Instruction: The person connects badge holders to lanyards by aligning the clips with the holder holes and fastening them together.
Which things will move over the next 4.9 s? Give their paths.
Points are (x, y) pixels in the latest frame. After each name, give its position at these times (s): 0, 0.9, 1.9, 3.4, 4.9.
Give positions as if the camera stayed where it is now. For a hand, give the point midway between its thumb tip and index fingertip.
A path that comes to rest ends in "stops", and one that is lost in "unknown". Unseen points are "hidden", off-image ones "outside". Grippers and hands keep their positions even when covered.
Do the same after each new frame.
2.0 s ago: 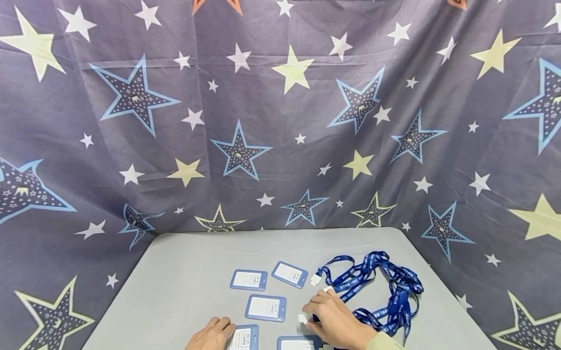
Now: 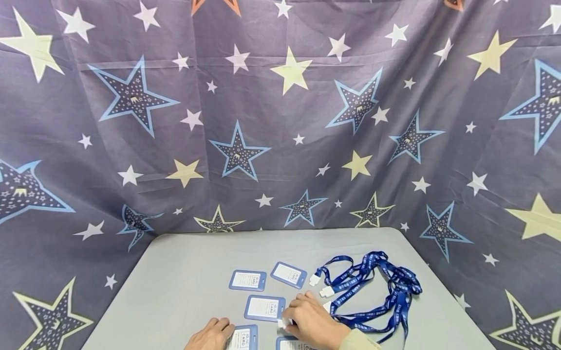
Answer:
blue lanyard with white clip: (373, 315) (368, 314) (362, 315) (355, 316) (352, 316)
right hand: (278, 325) (272, 327) (266, 331) (260, 336) (259, 337)

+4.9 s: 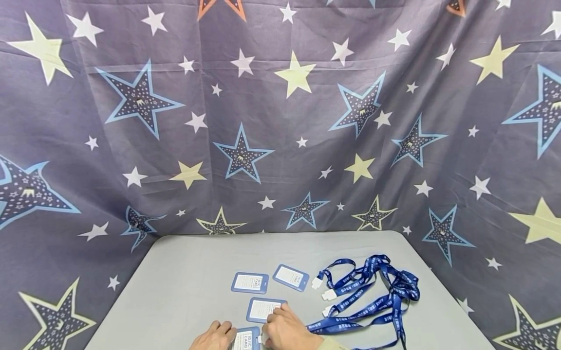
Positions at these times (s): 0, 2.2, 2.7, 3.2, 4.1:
right hand: (262, 339) (260, 340) (259, 338) (262, 332) (273, 325)

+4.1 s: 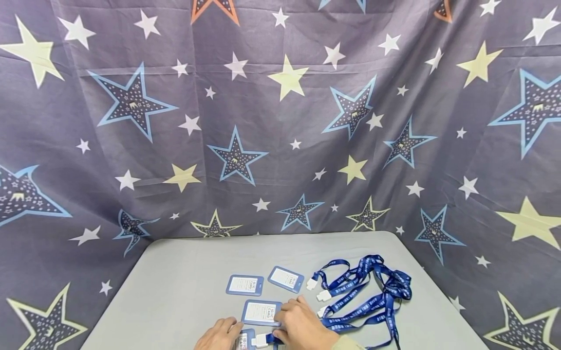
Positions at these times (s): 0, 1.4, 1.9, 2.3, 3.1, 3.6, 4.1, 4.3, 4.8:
blue lanyard with white clip: (347, 321) (325, 332) stops
blue lanyard with white clip: (348, 298) (348, 298) (354, 293) (356, 292) (358, 291) (358, 291) (358, 291) (359, 291) (370, 303)
left hand: (244, 342) (249, 342) (249, 343) (248, 342) (247, 342) (247, 342) (248, 341) (249, 340) (249, 330)
right hand: (268, 327) (297, 301) (307, 303) (313, 309) (317, 311) (318, 312) (318, 311) (316, 311) (312, 312)

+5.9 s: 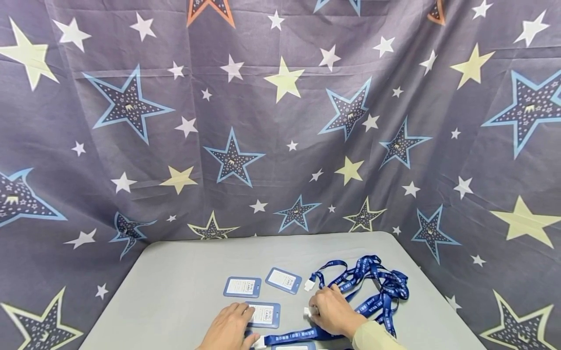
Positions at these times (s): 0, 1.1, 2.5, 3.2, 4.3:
right hand: (307, 316) (301, 316) (298, 317) (297, 318) (290, 317)

